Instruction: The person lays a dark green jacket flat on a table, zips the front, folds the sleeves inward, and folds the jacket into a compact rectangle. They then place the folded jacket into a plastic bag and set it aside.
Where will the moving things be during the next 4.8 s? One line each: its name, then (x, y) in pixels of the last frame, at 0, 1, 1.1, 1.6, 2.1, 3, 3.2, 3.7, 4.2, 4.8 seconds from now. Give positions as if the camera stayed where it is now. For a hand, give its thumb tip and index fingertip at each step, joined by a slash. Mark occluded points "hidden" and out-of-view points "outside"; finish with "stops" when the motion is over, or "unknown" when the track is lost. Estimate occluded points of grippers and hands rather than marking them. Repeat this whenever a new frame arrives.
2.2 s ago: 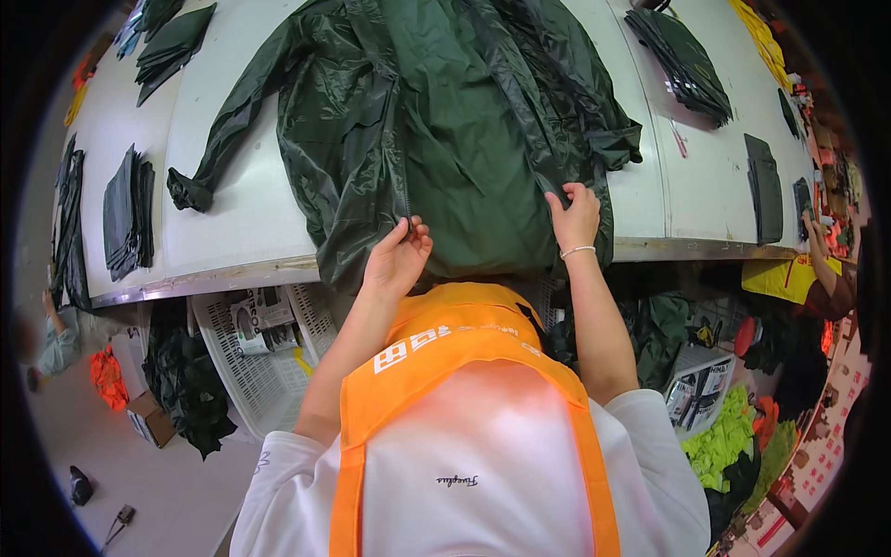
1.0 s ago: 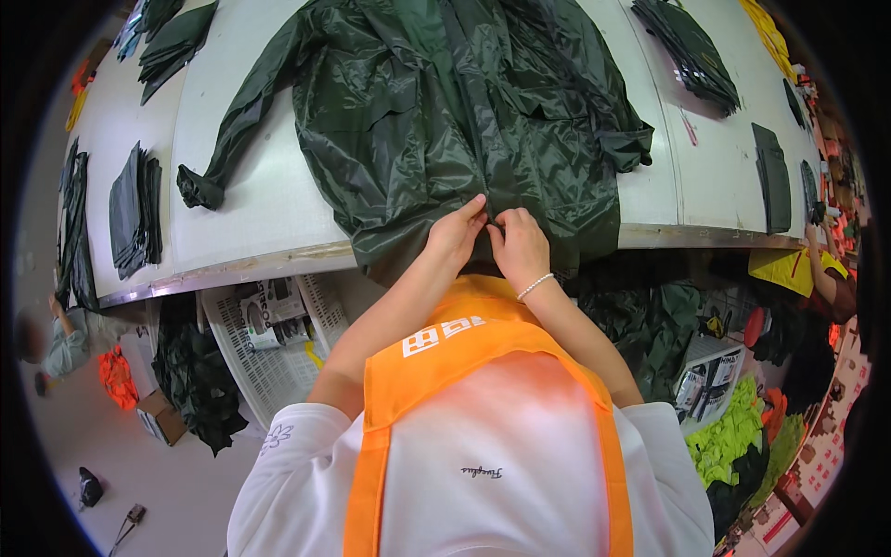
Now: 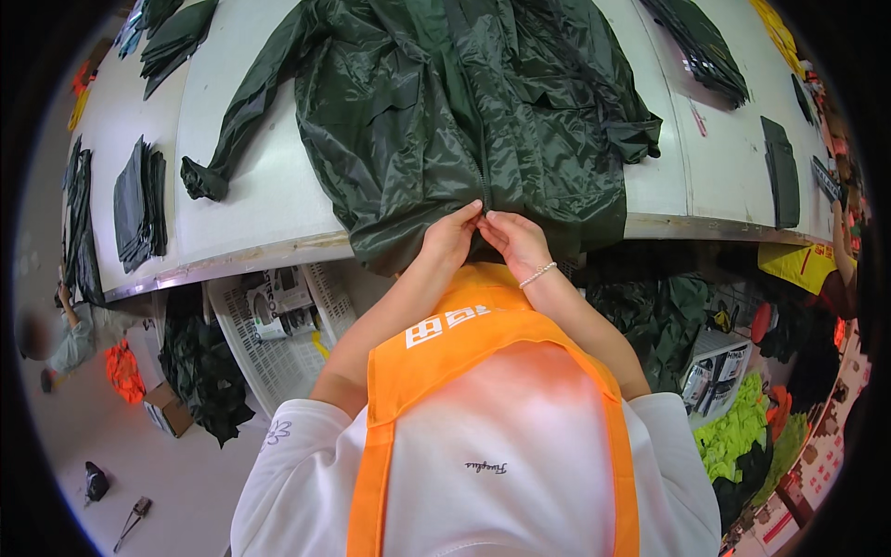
dark green rain jacket: (469, 78) (467, 79) (464, 86) (446, 82) (438, 82) (440, 119) (434, 118) (429, 87) (411, 69) (413, 75)
left hand: (475, 203)/(476, 202) (480, 204)/(480, 208) (482, 206)/(480, 219) (472, 238)/(472, 248) (487, 249)/(485, 254) (473, 305)/(463, 320) (459, 331)/(446, 342) (401, 79)/(400, 85) (410, 10)/(410, 19) (408, 6)/(408, 14)
right hand: (492, 214)/(489, 215) (493, 209)/(491, 208) (493, 208)/(491, 208) (482, 217)/(483, 210) (500, 235)/(499, 224) (431, 37)/(435, 32) outside (429, 7)/(433, 6) (419, 18)/(422, 15) (416, 10)/(421, 18)

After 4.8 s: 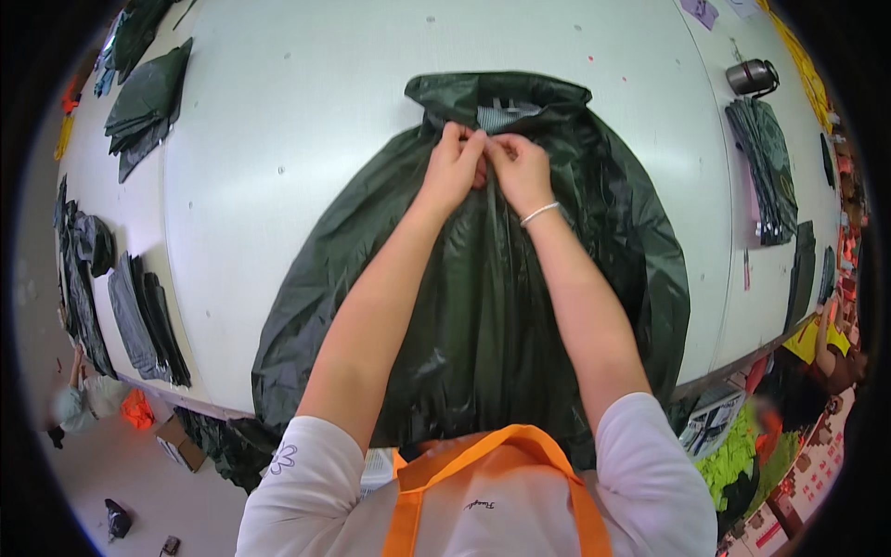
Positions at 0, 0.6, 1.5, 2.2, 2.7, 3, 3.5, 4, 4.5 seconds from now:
dark green rain jacket: (484, 265) (488, 287) (488, 285) (489, 239) (478, 238) (472, 238) (479, 248) (477, 211) (481, 209)
left hand: (476, 137)/(473, 145) (502, 252)/(490, 286) (377, 309)/(345, 273) (368, 299)/(338, 272) (480, 258)/(469, 276) (466, 253)/(472, 268) (468, 376)/(459, 342) (493, 337)/(473, 346) (490, 338)/(491, 347)
right hand: (487, 145)/(491, 152) (499, 292)/(504, 283) (642, 264)/(672, 238) (619, 257)/(644, 229) (487, 279)/(493, 274) (474, 281)/(483, 278) (544, 345)/(565, 313) (509, 356)/(514, 348) (496, 352)/(504, 353)

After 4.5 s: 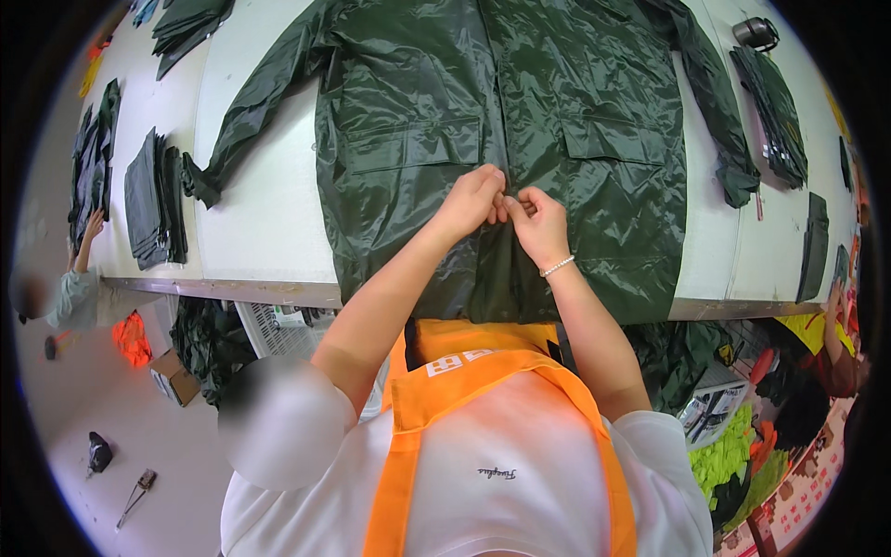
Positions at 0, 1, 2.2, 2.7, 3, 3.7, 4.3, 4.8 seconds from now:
dark green rain jacket: (498, 77) (494, 80) (490, 77) (490, 77) (493, 54) (494, 66) (493, 78) (495, 78)
small pink thread snips: (759, 206) (759, 206) (754, 185) (777, 192) (568, 145) (497, 92) (495, 91) (495, 147)
left hand: (500, 177)/(500, 192) (507, 270)/(486, 283) (491, 277)/(474, 239) (373, 209)/(366, 178) (364, 156)/(366, 136) (368, 115)/(361, 111) (463, 125)/(464, 122) (464, 133)/(464, 126)
right hand: (505, 200)/(513, 205) (521, 291)/(526, 289) (747, 192)/(751, 184) (765, 188)/(767, 189) (567, 147)/(562, 126) (472, 99)/(488, 98) (470, 97)/(486, 102) (478, 145)/(497, 133)

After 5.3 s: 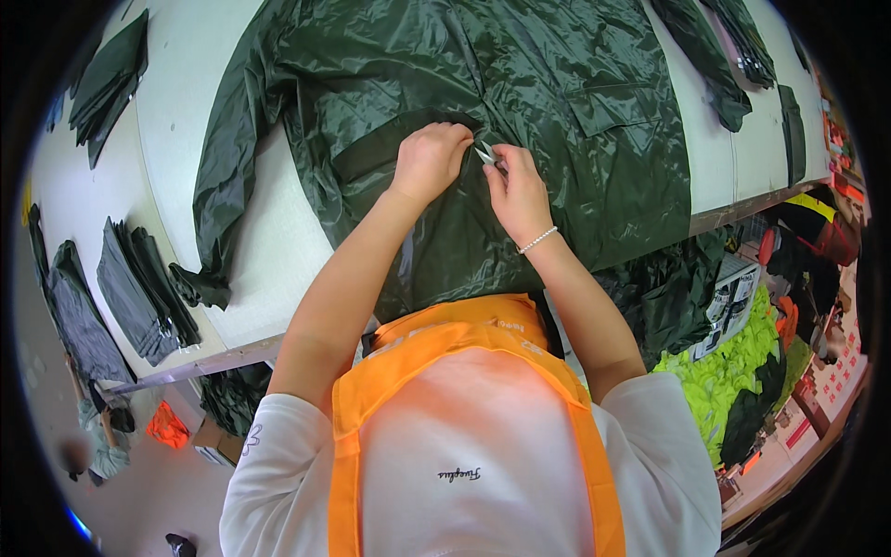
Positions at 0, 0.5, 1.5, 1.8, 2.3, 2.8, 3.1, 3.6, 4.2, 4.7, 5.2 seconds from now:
dark green rain jacket: (476, 67) (475, 62) (465, 80) (460, 97) (456, 172) (464, 183) (463, 177) (461, 185) stops
small pink thread snips: (491, 157) (488, 149) (498, 163) (469, 191) (395, 302) (403, 314) (416, 318) (390, 361) (396, 360) (401, 362) (407, 348)
left hand: (468, 143)/(465, 139) (469, 131)/(465, 129) (212, 284)/(186, 282) (215, 282)/(213, 281) (349, 358)/(329, 351) (336, 353)/(355, 345) (341, 349)/(361, 341) (354, 352)/(372, 342) (352, 353)/(371, 349) (356, 357)/(375, 347) (369, 361)/(384, 357)
right hand: (488, 167)/(497, 152) (488, 157)/(495, 146) (481, 161)/(478, 152) (449, 197)/(450, 182) (365, 315)/(363, 303) (382, 327)/(392, 324) (391, 330)/(399, 322) (391, 369)/(388, 354) (395, 368)/(392, 355) (398, 369)/(393, 360) (391, 361)/(387, 347)

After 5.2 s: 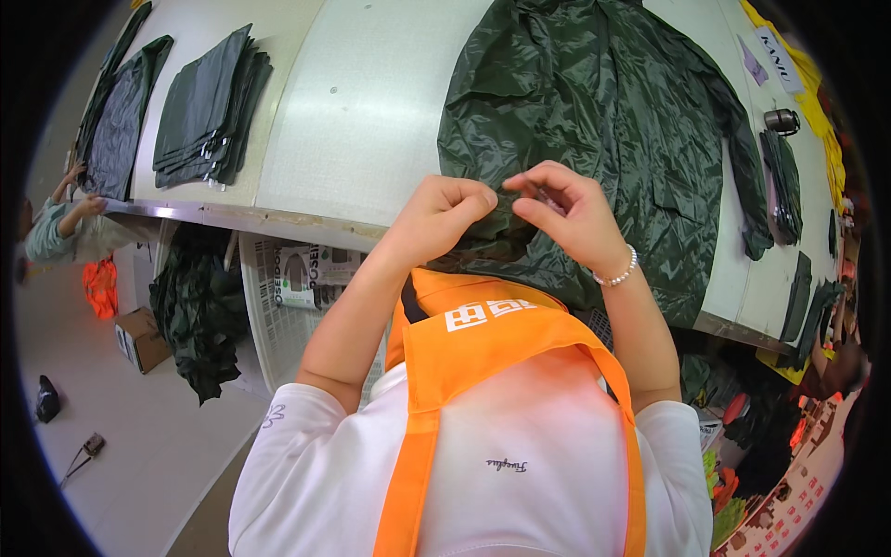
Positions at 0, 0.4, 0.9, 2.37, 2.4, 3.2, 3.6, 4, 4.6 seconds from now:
small pink thread snips: (542, 196) (552, 176) (557, 217) (547, 200) (546, 200) (557, 196) (532, 228) (586, 192) (579, 204)
left hand: (488, 199)/(492, 215) (494, 215)/(487, 210) (444, 139)/(459, 141) (493, 191)/(482, 192) (493, 191)/(482, 192) (497, 203)/(475, 151) (394, 113)/(386, 123) (442, 161)/(435, 152) (486, 191)/(488, 188)
right hand: (517, 203)/(518, 193) (530, 186)/(531, 190) (526, 225)/(534, 185) (523, 204)/(535, 194) (523, 204)/(535, 193) (515, 208)/(532, 187) (511, 203)/(534, 209) (548, 179)/(567, 170) (560, 211)/(564, 189)

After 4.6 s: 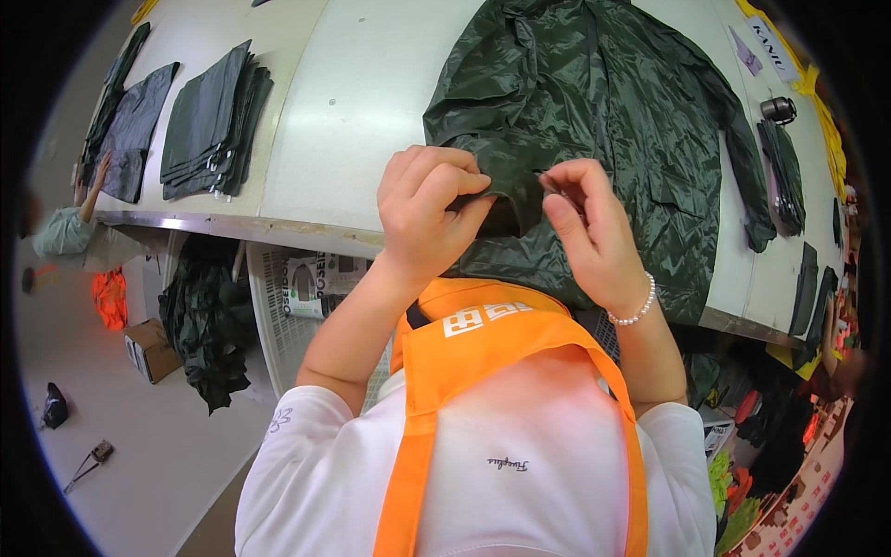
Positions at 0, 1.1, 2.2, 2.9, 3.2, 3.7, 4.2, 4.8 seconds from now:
dark green rain jacket: (599, 128) (611, 145) (583, 127) (607, 123) (617, 130) (612, 127) (599, 131) (586, 137)
small pink thread snips: (565, 195) hidden (687, 172) (691, 174) (709, 224) (696, 225) (691, 196) (688, 182)
left hand: (475, 188)/(474, 183) (358, 227)/(354, 193) (623, 256)/(622, 219) (683, 222)/(685, 217) (683, 216)/(684, 213) (684, 214)/(684, 211) (654, 284)/(648, 279) (630, 166)/(616, 170)
right hand: (546, 202)/(550, 182) (645, 249)/(647, 233) (682, 175)/(680, 176) (686, 176)/(683, 177) (704, 224)/(709, 214) (696, 232)/(700, 227) (689, 196)/(690, 188) (685, 187)/(691, 174)

